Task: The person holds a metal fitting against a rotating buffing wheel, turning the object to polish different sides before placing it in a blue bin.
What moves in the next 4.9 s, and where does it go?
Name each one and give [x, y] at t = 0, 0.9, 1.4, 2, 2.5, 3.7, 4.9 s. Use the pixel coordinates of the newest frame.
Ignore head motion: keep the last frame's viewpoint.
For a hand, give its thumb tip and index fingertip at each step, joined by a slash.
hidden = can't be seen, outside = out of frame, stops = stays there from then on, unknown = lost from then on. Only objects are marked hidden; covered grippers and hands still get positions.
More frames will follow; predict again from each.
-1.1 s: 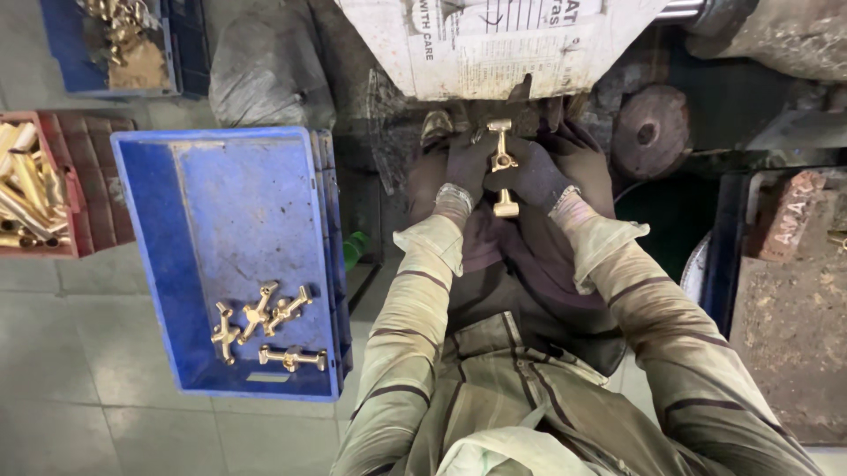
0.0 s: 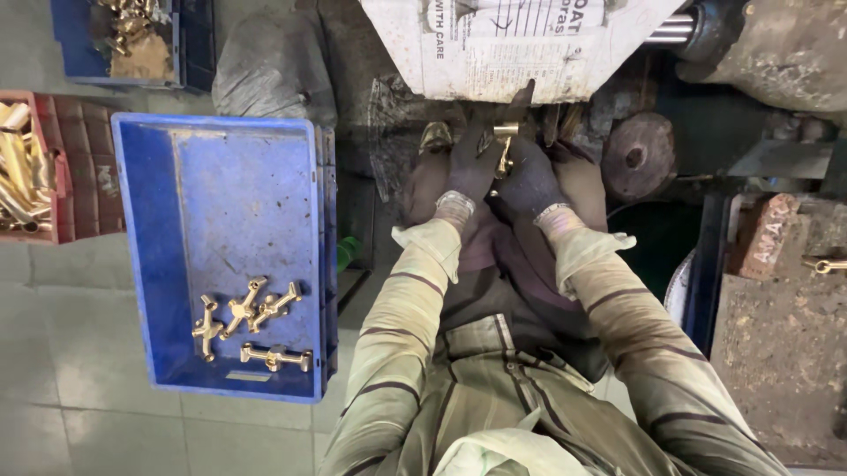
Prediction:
brass cross-shaped tap fitting: [504, 160] [508, 169] [506, 164] [512, 172] [525, 202] [498, 159] [499, 153]
left hand: [497, 143]/[486, 124] [503, 142]/[502, 133] [500, 138]/[503, 139] [489, 152]/[494, 139] [459, 178]/[475, 156] [488, 139]/[491, 135] [489, 149]/[494, 143]
right hand: [483, 172]/[491, 144] [495, 186]/[496, 162] [494, 178]/[495, 159] [496, 189]/[496, 170] [511, 228]/[508, 207] [482, 181]/[480, 163] [482, 169]/[482, 164]

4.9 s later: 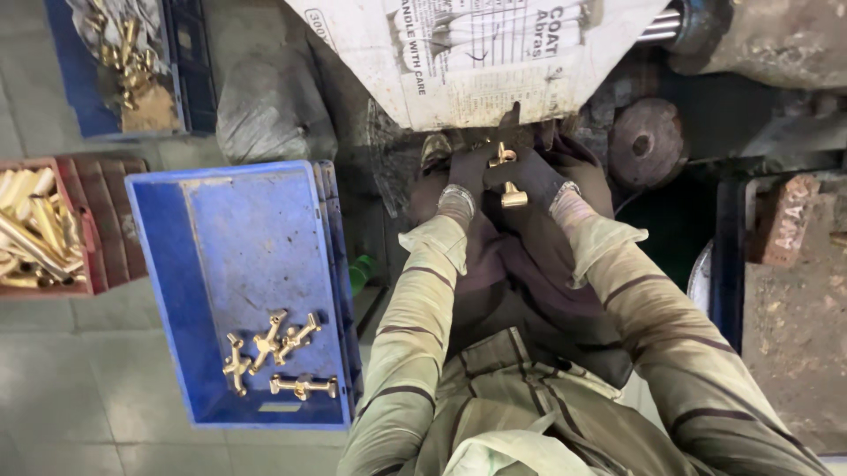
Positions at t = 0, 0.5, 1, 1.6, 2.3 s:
brass cross-shaped tap fitting: [506, 159] [511, 183] [504, 179] [508, 181] [587, 295]
left hand: [495, 154]/[500, 147] [505, 160]/[499, 147] [494, 158]/[496, 153] [497, 163]/[499, 155] [561, 302]/[574, 271]
right hand: [490, 179]/[490, 173] [497, 196]/[500, 164] [493, 196]/[490, 181] [496, 202]/[492, 181] [550, 284]/[603, 271]

